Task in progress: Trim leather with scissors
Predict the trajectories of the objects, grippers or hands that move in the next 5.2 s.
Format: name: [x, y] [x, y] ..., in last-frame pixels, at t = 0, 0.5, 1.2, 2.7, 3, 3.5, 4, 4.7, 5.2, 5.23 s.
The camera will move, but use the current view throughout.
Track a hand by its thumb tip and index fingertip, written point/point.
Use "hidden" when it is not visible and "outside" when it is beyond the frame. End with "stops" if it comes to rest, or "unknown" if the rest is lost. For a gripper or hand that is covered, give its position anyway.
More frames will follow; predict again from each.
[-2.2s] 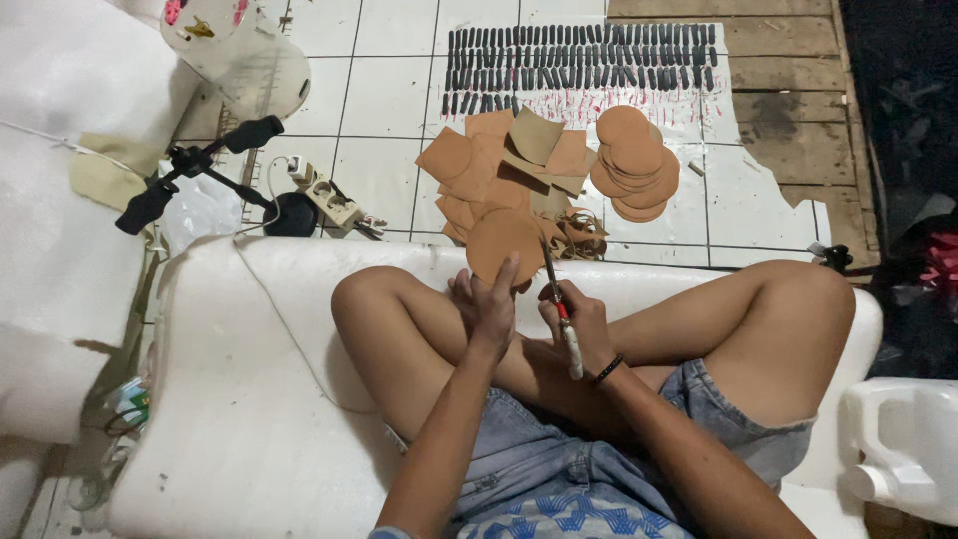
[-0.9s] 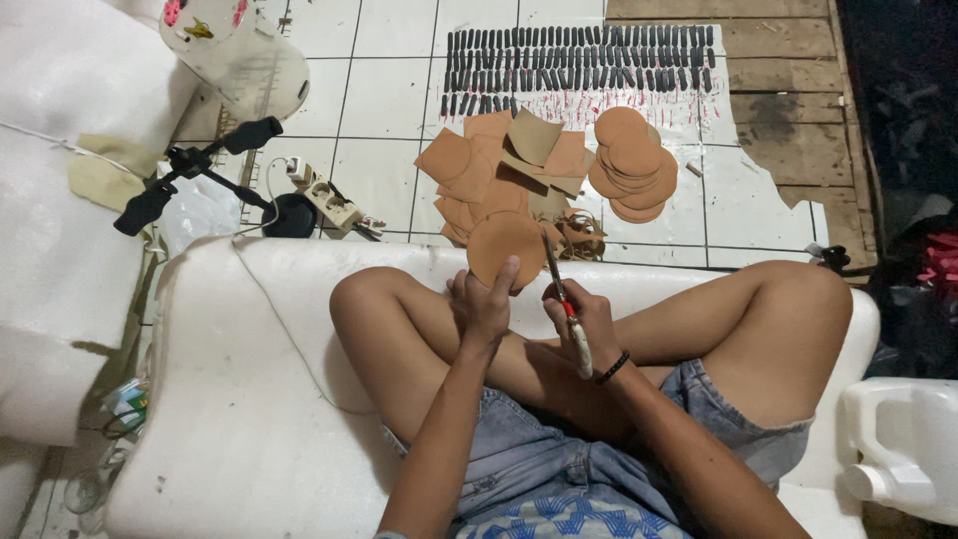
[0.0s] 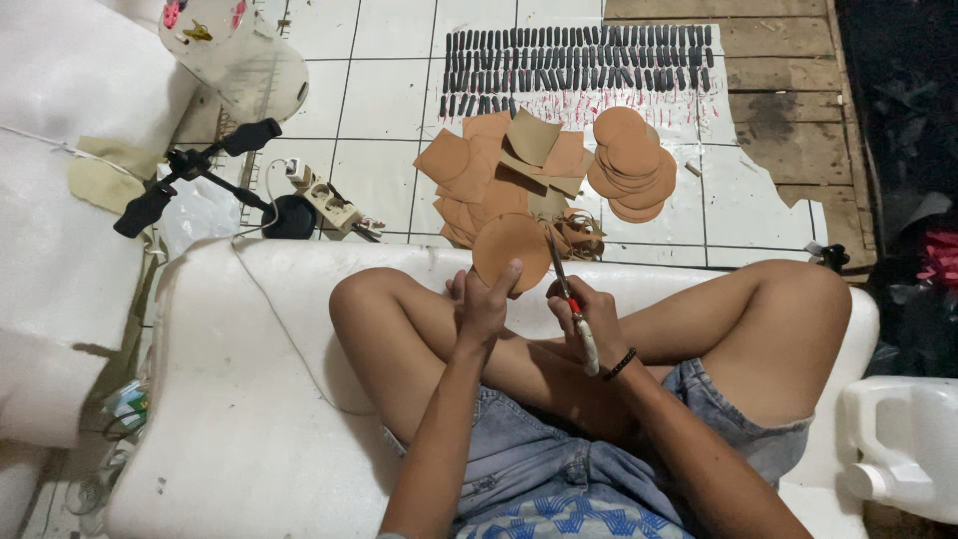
left hand: [515, 262]/[510, 282] [527, 258]/[520, 284] [525, 266]/[520, 284] [514, 264]/[502, 250] [511, 263]/[498, 258] [532, 264]/[513, 257] [531, 271]/[514, 253] [510, 262]/[513, 293] [530, 273]/[519, 251] [531, 272]/[521, 251]

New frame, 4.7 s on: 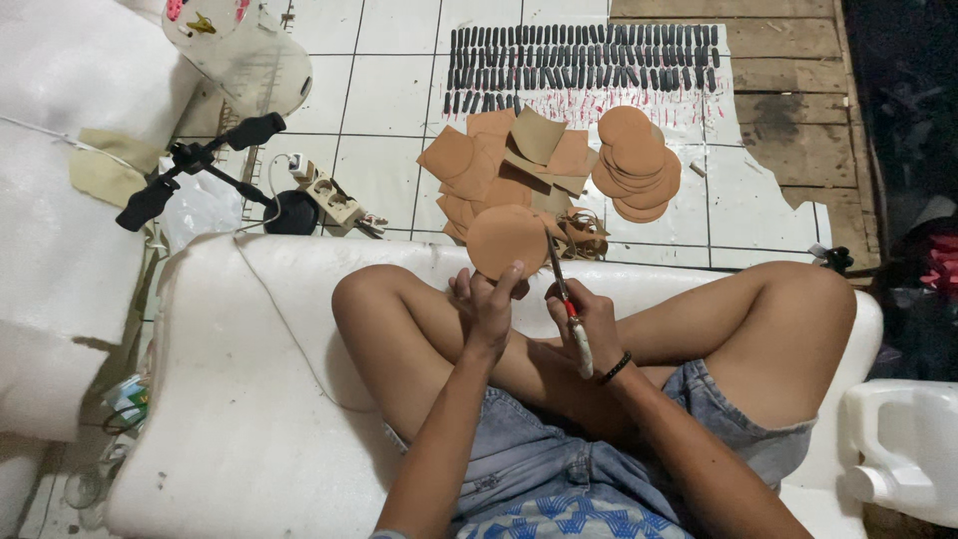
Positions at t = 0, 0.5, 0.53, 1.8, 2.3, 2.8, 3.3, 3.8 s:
left hand: [515, 261]/[516, 292] [534, 272]/[522, 249] [535, 272]/[524, 250] [539, 269]/[529, 253] [533, 268]/[524, 257] [534, 268]/[518, 260] [539, 265]/[530, 261] [542, 267]/[537, 267]

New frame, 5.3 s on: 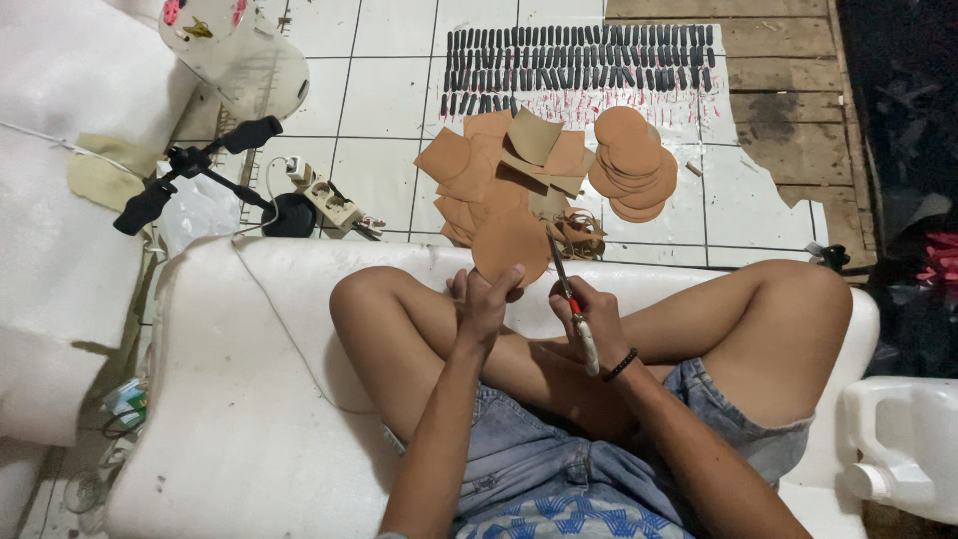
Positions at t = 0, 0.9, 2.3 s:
round tan leather piece: [510, 249] [511, 249] [648, 180]
red-handled scissors: [573, 302] [589, 285] [658, 240]
left hand: [527, 264]/[521, 256] [498, 247]/[503, 270] [503, 227]/[496, 211]
right hand: [555, 294]/[553, 297] [565, 280]/[557, 277] [645, 229]/[651, 233]

